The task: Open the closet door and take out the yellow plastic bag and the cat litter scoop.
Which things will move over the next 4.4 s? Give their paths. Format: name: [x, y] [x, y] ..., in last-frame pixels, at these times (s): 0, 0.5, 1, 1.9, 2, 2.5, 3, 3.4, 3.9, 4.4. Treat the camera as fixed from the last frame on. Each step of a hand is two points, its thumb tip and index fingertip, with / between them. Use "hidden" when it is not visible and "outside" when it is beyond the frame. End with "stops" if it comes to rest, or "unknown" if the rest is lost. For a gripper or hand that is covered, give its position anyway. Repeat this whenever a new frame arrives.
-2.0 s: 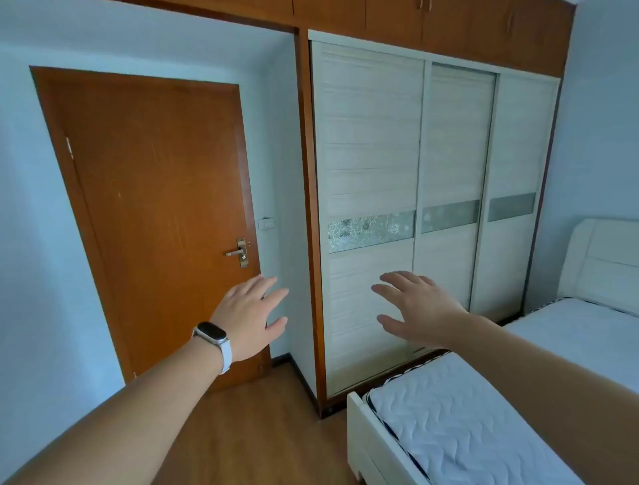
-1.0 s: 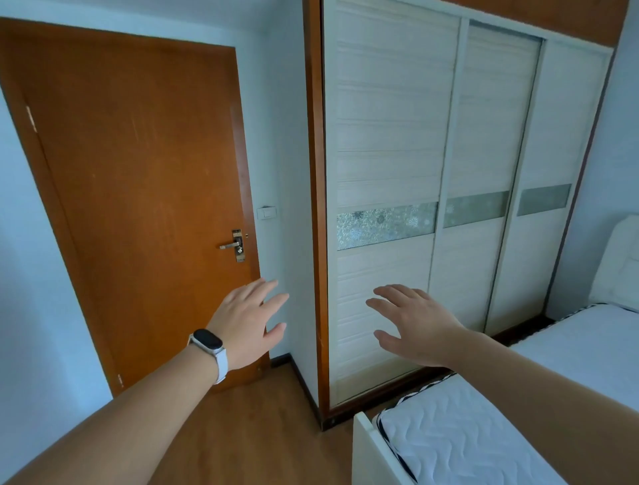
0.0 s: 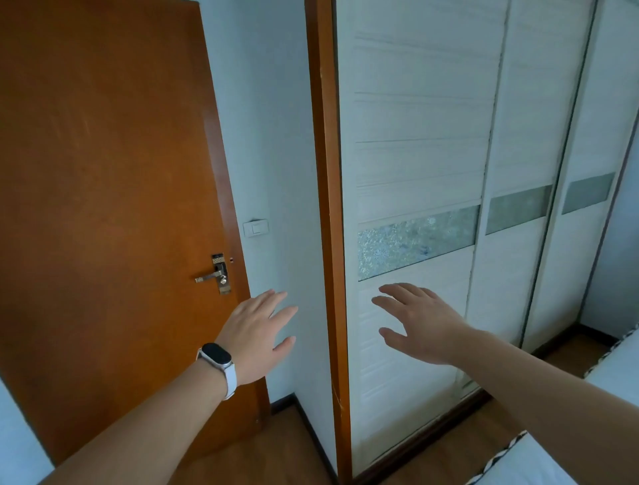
white sliding closet door: [417, 230] [417, 230] [417, 230] [410, 228] [411, 228] [419, 228] [434, 222] [447, 215] [468, 206] [482, 197]
left hand: [295, 334]/[298, 303] [345, 262]/[345, 243] [347, 196]/[349, 184] [343, 169]/[340, 162] [344, 169]/[341, 162] [360, 175]/[369, 148] [382, 174]/[389, 148] [402, 171]/[410, 145] [434, 168]/[441, 146] [456, 169]/[460, 145]
right hand: [381, 327]/[373, 296] [389, 269]/[385, 254] [364, 221]/[363, 206] [340, 202]/[344, 184] [340, 203]/[345, 184] [355, 201]/[365, 181] [377, 199]/[389, 181] [399, 193]/[409, 178] [429, 188]/[439, 172] [449, 183]/[458, 169]

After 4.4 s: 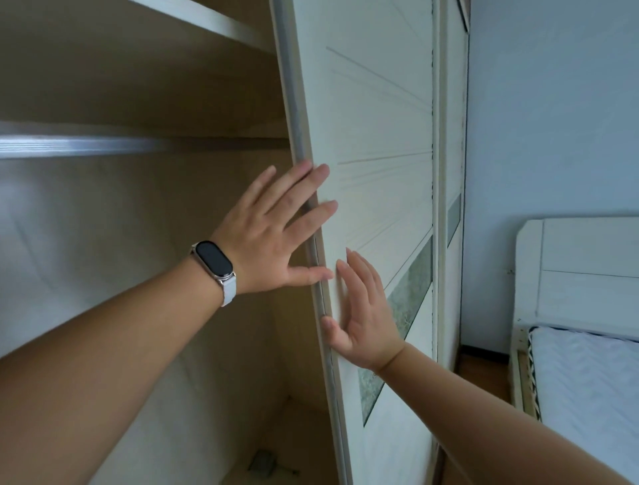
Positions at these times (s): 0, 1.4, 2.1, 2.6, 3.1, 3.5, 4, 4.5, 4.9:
white sliding closet door: [397, 305] [411, 288] outside stops
gray-blue cat litter scoop: [267, 464] [267, 464] [267, 464] [267, 464] [267, 464] [267, 464] [264, 467] [267, 479] outside
left hand: [334, 263]/[330, 193] [378, 231]/[381, 178] [262, 316]/[261, 290] outside/[159, 482] outside outside outside outside outside
right hand: [323, 305]/[336, 258] [371, 261]/[377, 229] [326, 307]/[323, 281] [274, 435]/[275, 406] [268, 473]/[267, 457] outside/[279, 482] [280, 484]/[284, 467] outside/[290, 478] outside

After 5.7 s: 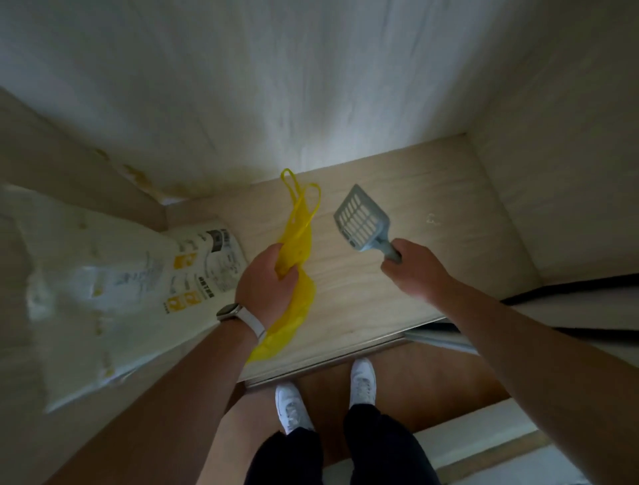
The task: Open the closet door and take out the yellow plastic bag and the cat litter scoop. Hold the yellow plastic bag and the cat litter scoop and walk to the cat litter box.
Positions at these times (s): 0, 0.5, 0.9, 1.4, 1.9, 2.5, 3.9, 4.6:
yellow plastic bag: [290, 275] [237, 311] [209, 397] outside outside outside hidden hidden
gray-blue cat litter scoop: [367, 226] [330, 259] [299, 327] outside hidden hidden hidden hidden
left hand: [296, 264]/[281, 243] [231, 315]/[214, 285] [202, 425]/[185, 408] outside outside unknown
right hand: [389, 261]/[397, 265] [368, 301]/[380, 311] [359, 343]/[381, 350] outside outside unknown

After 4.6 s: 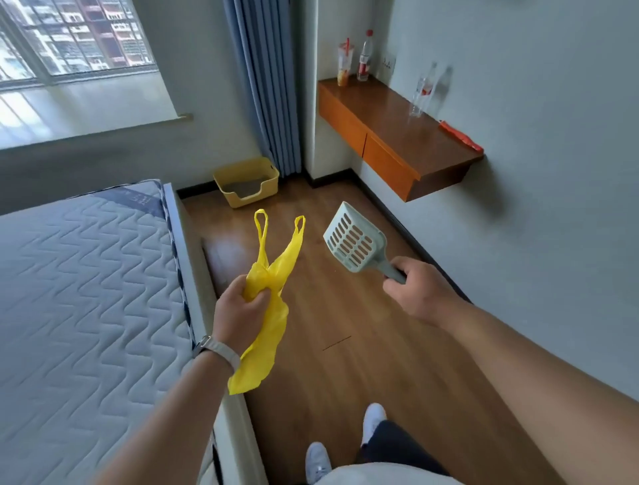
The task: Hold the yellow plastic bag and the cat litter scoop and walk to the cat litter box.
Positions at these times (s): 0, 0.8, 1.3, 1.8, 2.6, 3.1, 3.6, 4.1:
yellow plastic bag: [266, 308] [266, 181] [231, 150] [200, 132] [216, 104] [225, 88] [206, 86] [194, 98]
gray-blue cat litter scoop: [363, 244] [301, 139] [266, 120] [238, 106] [252, 85] [255, 74] [236, 74] [225, 82]
left hand: [265, 290]/[264, 294] [266, 173]/[265, 169] [232, 143]/[231, 140] [201, 127]/[201, 123] [217, 98]/[216, 97] [225, 82]/[224, 82] [207, 81]/[206, 80] [195, 93]/[193, 94]
right hand: [385, 279]/[392, 288] [319, 156]/[322, 159] [280, 134]/[284, 137] [249, 117]/[252, 119] [263, 96]/[268, 97] [266, 84]/[270, 84] [245, 82]/[248, 83] [231, 89]/[235, 90]

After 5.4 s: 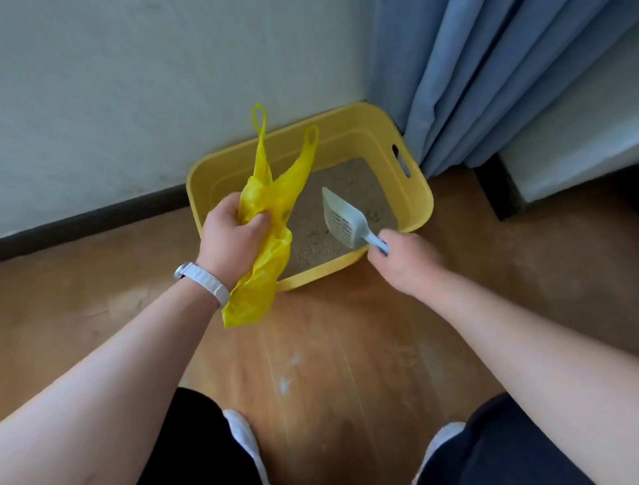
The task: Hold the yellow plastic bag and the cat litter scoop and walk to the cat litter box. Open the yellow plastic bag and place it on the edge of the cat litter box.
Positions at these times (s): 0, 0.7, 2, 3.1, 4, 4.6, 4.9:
yellow plastic bag: [265, 235] [254, 247] [339, 242] [365, 271] [368, 285] [375, 231] [392, 243]
gray-blue cat litter scoop: [351, 223] [298, 252] hidden [317, 268] stops
left hand: [265, 212]/[264, 209] [254, 234]/[252, 231] [310, 182]/[302, 200] [303, 202]/[292, 211] [351, 240]/[352, 237] [313, 243]/[307, 236] [358, 263]/[362, 247]
right hand: [374, 244]/[390, 255] [322, 256]/[329, 249] [407, 230]/[400, 228] [392, 231]/[414, 236] [380, 240]/[387, 260] [413, 216]/[422, 229] [417, 222]/[433, 227]

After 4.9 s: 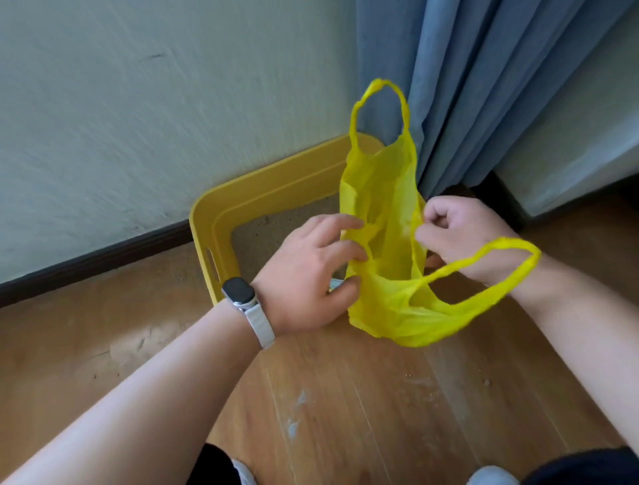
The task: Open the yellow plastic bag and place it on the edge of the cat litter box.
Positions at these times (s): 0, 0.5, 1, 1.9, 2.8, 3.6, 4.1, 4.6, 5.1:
yellow plastic bag: [391, 255] [402, 319] [407, 329] [393, 281] [381, 273] [365, 266] [319, 336] [306, 353] [318, 345]
left hand: [357, 277]/[360, 262] [379, 278]/[390, 278] [365, 264]/[352, 261] [367, 263]/[350, 235] [328, 257]/[321, 227] [317, 225]/[313, 229] [263, 303]/[260, 317] [255, 339]/[249, 312] [266, 331]/[267, 310]
right hand: [415, 233]/[432, 237] [405, 249]/[410, 245] [391, 252]/[388, 267] [464, 227]/[444, 207] [439, 228]/[432, 222] [411, 232]/[433, 250] [370, 299]/[383, 312] [340, 325]/[346, 332] [359, 315]/[357, 318]

